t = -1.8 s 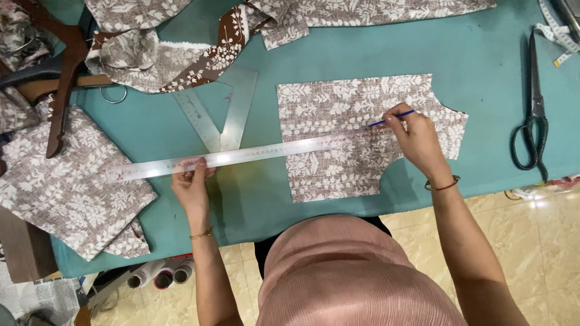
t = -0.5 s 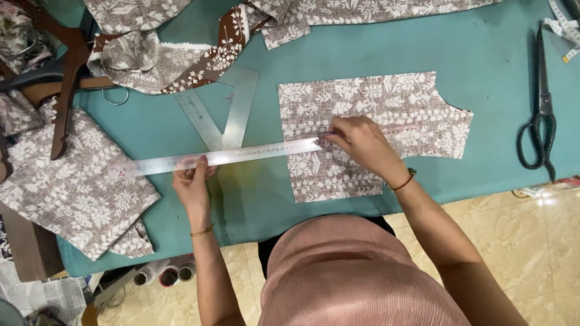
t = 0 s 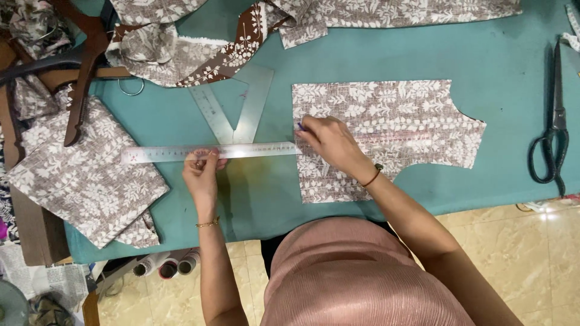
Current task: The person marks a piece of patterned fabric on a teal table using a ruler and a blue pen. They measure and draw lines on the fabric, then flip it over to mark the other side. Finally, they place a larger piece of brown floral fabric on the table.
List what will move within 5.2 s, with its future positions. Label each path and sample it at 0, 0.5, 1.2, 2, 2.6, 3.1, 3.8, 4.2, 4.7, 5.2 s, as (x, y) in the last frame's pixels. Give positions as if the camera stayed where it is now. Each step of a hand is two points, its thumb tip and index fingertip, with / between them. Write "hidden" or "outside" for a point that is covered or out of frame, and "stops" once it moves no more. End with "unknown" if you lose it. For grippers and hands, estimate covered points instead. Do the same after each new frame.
long clear ruler: (275, 149) (277, 149) (278, 148) (271, 138) (269, 138) (270, 137) (277, 138) (279, 133) stops
blue pen: (303, 128) (324, 127) (332, 126) (341, 124) (313, 124) (322, 127) (428, 124) (414, 125) (405, 127) (348, 120)
left hand: (213, 151)/(210, 152) (214, 149)/(211, 151) (214, 149)/(209, 151) (205, 137)/(201, 136) (204, 137)/(202, 138) (205, 136)/(202, 137) (211, 136)/(206, 137) (216, 130)/(211, 131) stops
right hand: (302, 131)/(309, 132) (318, 128)/(322, 134) (303, 131)/(308, 136) (335, 123)/(335, 124) (308, 126)/(307, 126) (315, 128)/(317, 130) (420, 124)/(419, 125) (405, 124)/(405, 129) (397, 127)/(399, 130) (339, 123)/(344, 128)

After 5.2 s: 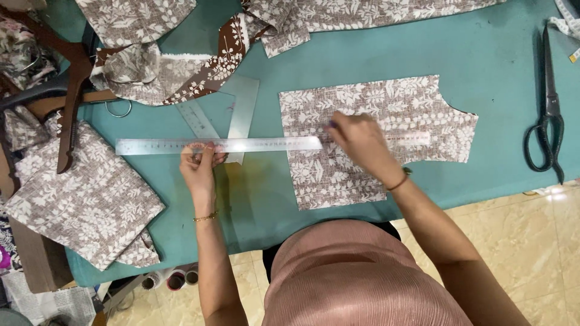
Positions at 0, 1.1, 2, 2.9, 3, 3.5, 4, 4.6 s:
long clear ruler: (272, 143) (274, 146) (369, 220) outside outside outside stops
blue pen: (333, 125) (367, 122) (410, 214) outside outside outside stops
brown floral bodice fabric piece: (367, 139) (367, 139) (367, 139) (373, 146) (373, 146) (358, 141) (359, 137) (349, 131)
left hand: (209, 145)/(204, 146) (209, 148)/(204, 148) (259, 181)/(254, 177) (358, 202)/(358, 198) (356, 197)/(356, 193) (317, 66)/(310, 65) (293, 95)/(286, 89) (249, 80)/(254, 81)
right hand: (327, 126)/(333, 130) (355, 122)/(357, 130) (370, 213)/(371, 194) (555, 98)/(577, 84) (554, 95)/outside (394, 195)/(397, 168) (376, 177)/(380, 175) (420, 176)/(425, 164)

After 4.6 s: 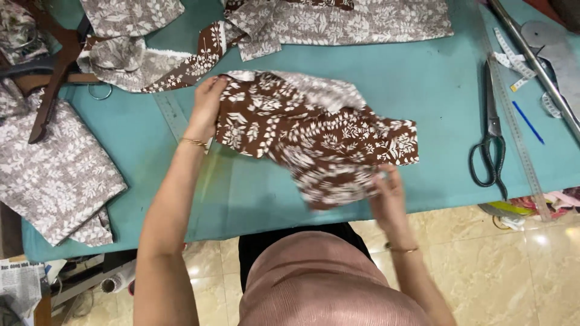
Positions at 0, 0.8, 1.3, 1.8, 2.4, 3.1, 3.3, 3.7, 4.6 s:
brown floral bodice fabric piece: (313, 131) (340, 93) (326, 99) (325, 99) (339, 160) (348, 161) stops
left hand: (225, 78)/(231, 81) (213, 113)/(217, 119) (240, 147)/(228, 142) (239, 152)/(229, 153) (238, 211)/(235, 210) (365, 173)/(358, 144) (361, 137)/(353, 111) (338, 106)/(327, 81) (384, 174)/(375, 144)
right hand: (374, 175)/(380, 165) (468, 60)/(469, 53) (432, 131)/(442, 122) (433, 148)/(448, 130) (451, 210)/(460, 198) (369, 154)/(372, 133) (375, 119)/(376, 96) (398, 90)/(404, 68) (433, 113)/(441, 94)

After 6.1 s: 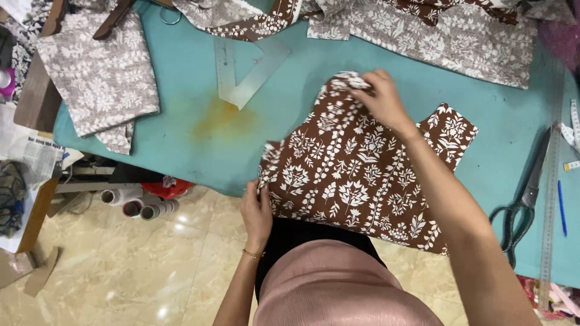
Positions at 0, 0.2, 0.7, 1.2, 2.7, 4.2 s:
brown floral bodice fabric piece: (362, 172) (353, 178) (325, 122) (310, 127) stops
left hand: (265, 187)/(262, 180) (249, 182)/(245, 174) (242, 24)/(233, 17) (247, 86)/(216, 61) (347, 190)/(354, 156) (394, 172)/(386, 142)
right hand: (355, 94)/(358, 84) (433, 129)/(439, 115) (454, 80)/(466, 61) (422, 122)/(442, 110) (411, 199)/(435, 190) (498, 209)/(522, 195)

